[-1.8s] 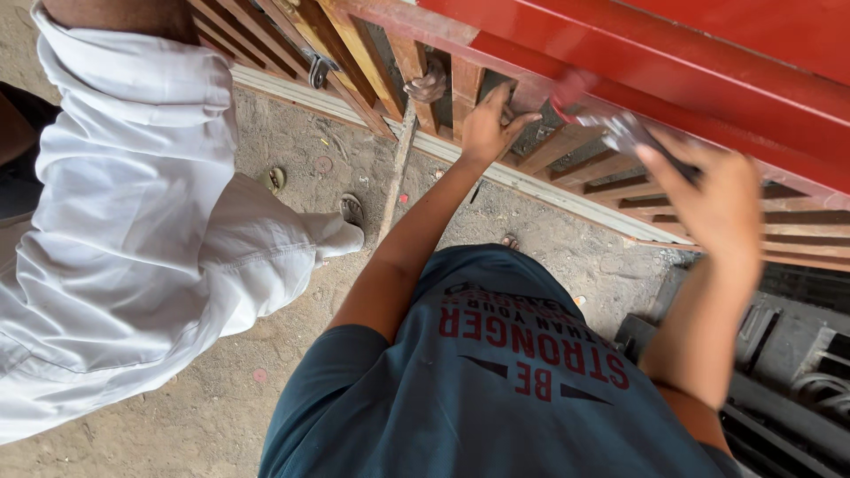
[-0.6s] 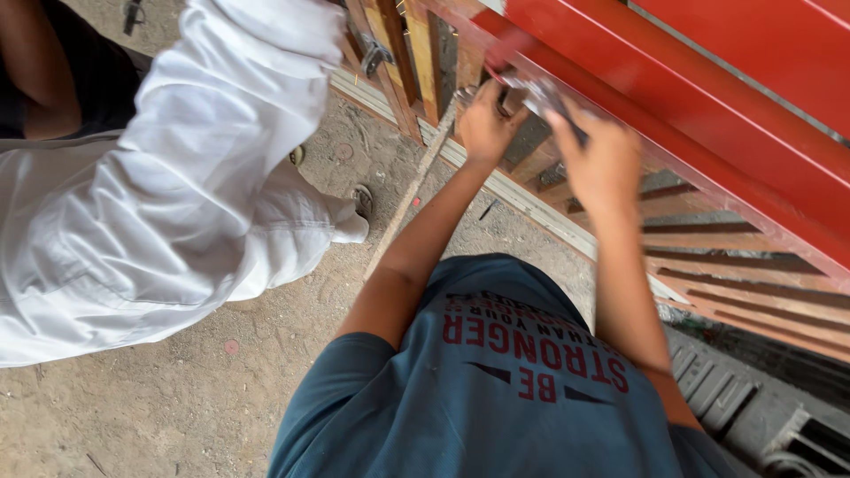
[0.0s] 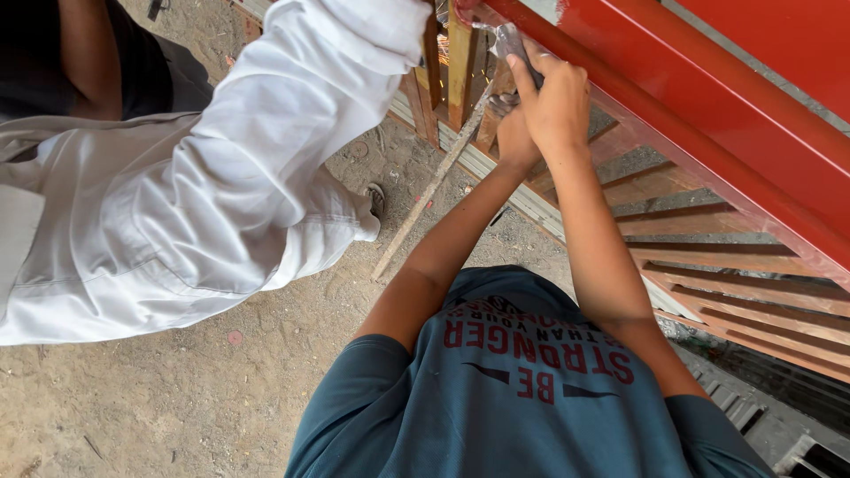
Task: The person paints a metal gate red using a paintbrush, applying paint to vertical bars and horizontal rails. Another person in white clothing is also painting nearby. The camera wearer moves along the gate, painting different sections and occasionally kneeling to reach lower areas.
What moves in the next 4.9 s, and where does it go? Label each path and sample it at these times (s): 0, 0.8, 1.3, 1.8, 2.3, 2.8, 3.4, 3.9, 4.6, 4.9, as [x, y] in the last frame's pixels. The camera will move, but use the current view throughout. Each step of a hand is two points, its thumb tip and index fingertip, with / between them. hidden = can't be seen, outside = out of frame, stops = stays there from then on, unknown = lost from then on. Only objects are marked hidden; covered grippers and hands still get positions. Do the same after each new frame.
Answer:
small red paint roller: [505, 37] [549, 82] [696, 256] [832, 396] outside outside outside outside [830, 391] outside
left hand: [559, 117]/[544, 100] [567, 127]/[541, 91] [567, 141]/[561, 104] [583, 129]/[568, 110] [552, 123]/[534, 89] [542, 123]/[522, 88] [563, 134]/[549, 99] [571, 148]/[561, 120] [616, 177]/[604, 145] [612, 178]/[598, 149]
right hand: [527, 71]/[540, 50] [571, 123]/[583, 105] [706, 292]/[731, 274] [800, 439]/[841, 450] outside outside outside [843, 440]/outside [809, 423]/[839, 430] [842, 444]/outside

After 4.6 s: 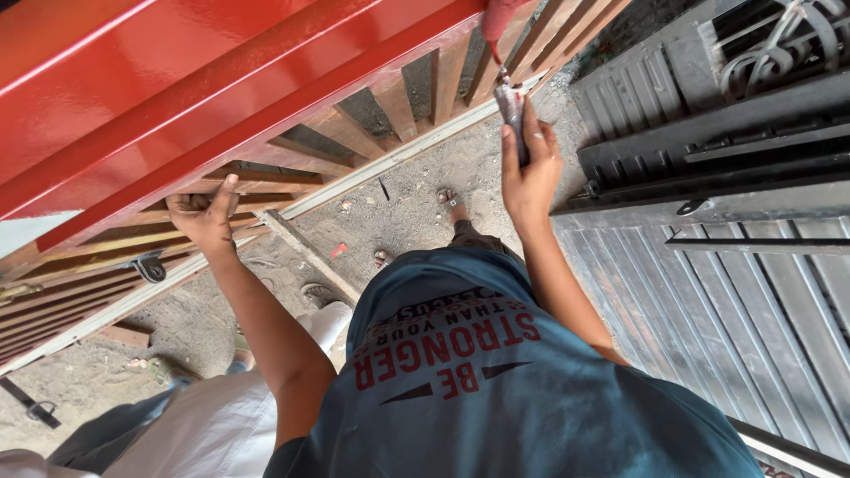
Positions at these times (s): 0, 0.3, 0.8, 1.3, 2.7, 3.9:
small red paint roller: [505, 80] [601, 29] [446, 91] [458, 92] [408, 117] [138, 238]
left hand: [230, 177]/[196, 176] [237, 175]/[205, 177] [248, 177]/[205, 176] [252, 172]/[227, 183] [244, 189]/[209, 170] [254, 188]/[223, 169]
right hand: [528, 117]/[549, 89] [572, 88]/[600, 65] [477, 126]/[489, 92] [464, 134]/[475, 98] [436, 149]/[433, 115] [188, 245]/[172, 220]

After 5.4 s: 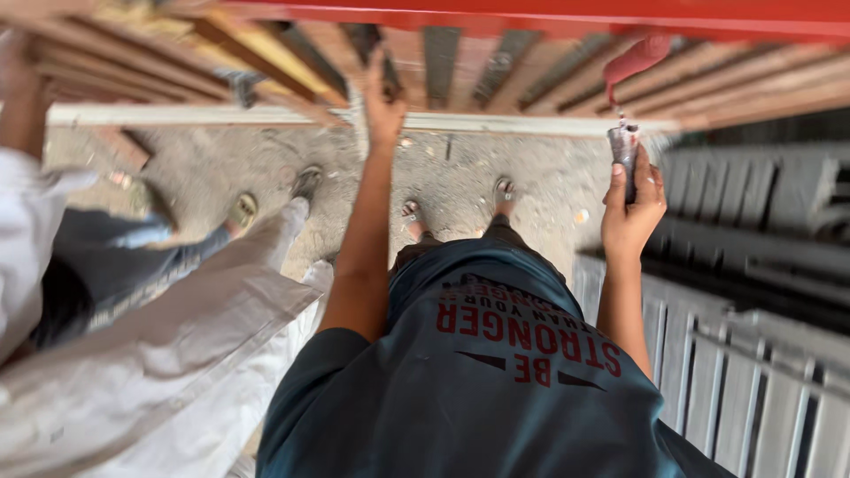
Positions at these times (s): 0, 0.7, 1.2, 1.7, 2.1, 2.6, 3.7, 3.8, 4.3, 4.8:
small red paint roller: [622, 122] [727, 222] [746, 216] [778, 198] outside outside outside outside outside outside
left hand: [403, 94]/[380, 47] [497, 124]/[499, 83] [559, 114]/[552, 59] [593, 91]/[572, 43] [572, 87]/[549, 45] [537, 84]/[502, 62] [545, 88]/[513, 71] [544, 88]/[513, 73] [553, 84]/[524, 73] [553, 80]/[521, 68]
right hand: [614, 163]/[635, 140] [716, 246]/[746, 235] [703, 249]/[732, 244] [750, 227]/[773, 215] [843, 183]/outside outside outside outside outside outside

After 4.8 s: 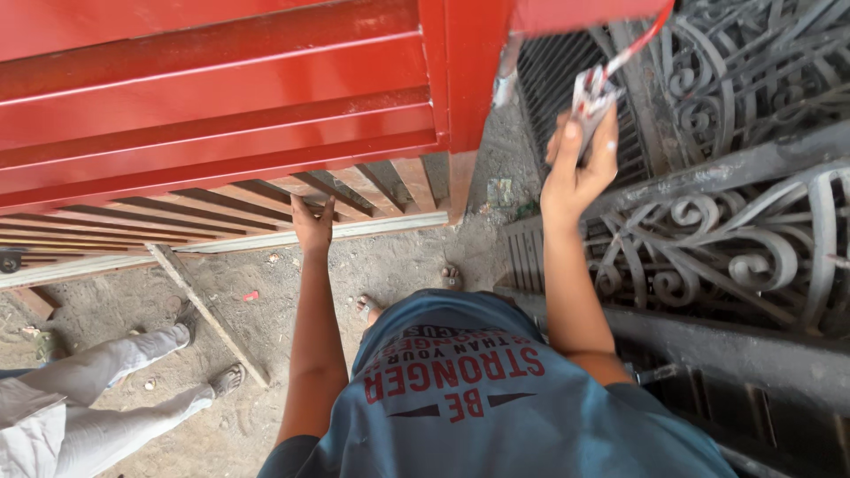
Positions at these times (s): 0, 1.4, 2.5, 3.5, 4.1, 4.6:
small red paint roller: [604, 73] hidden [617, 37] [588, 77] [603, 44] [600, 42]
left hand: [334, 202]/[305, 198] [306, 198]/[272, 196] [343, 151]/[299, 148] stops

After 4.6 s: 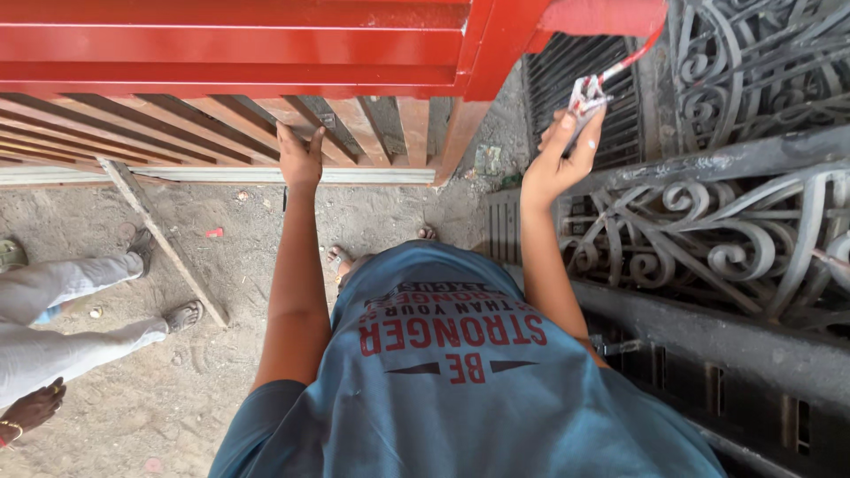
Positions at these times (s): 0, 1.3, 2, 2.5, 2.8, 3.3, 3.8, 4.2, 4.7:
small red paint roller: [598, 80] [655, 96] [526, 94] [531, 85] [530, 74] [528, 92] [552, 114] [541, 145] [575, 145]
left hand: [324, 132]/[276, 123] [400, 148]/[389, 132] [403, 157]/[371, 157] [407, 154]/[383, 163] [409, 152]/[384, 161] [410, 168]/[385, 171] [378, 219]/[360, 219] [384, 230]/[368, 235] [384, 226]/[368, 231]
right hand: [559, 141]/[589, 122] [582, 135]/[603, 107] [541, 115]/[565, 77] [549, 111]/[573, 68] [552, 105]/[577, 64] [548, 112]/[569, 70] [594, 125]/[577, 101] [543, 144]/[540, 123] [582, 163]/[581, 131]

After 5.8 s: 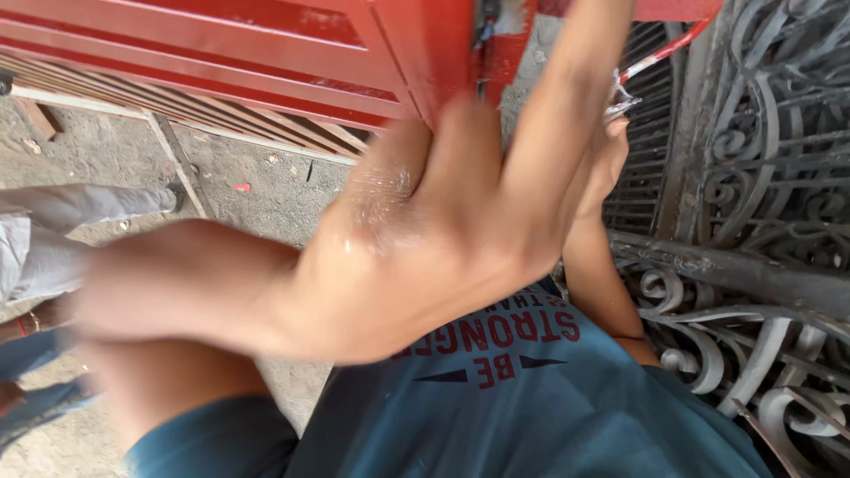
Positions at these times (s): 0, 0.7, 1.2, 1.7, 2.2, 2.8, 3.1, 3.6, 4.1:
small red paint roller: [627, 74] [619, 94] [612, 112] [559, 97] [549, 59] [526, 77] [496, 67] [479, 80] [523, 84]
left hand: [495, 127]/[490, 120] [547, 130]/[508, 122] [459, 161]/[442, 159] [415, 126]/[398, 127] [403, 88]/[394, 69] [402, 87]/[389, 75] [388, 97]/[372, 100] [377, 100]/[361, 103] [380, 103]/[367, 99]
right hand: [628, 136]/[586, 113] [615, 146]/[577, 126] [612, 144]/[585, 123] [540, 122]/[573, 99] [515, 97]/[549, 81] [505, 102]/[528, 85] [480, 111]/[510, 92] [479, 116]/[504, 92] [527, 114]/[498, 103]

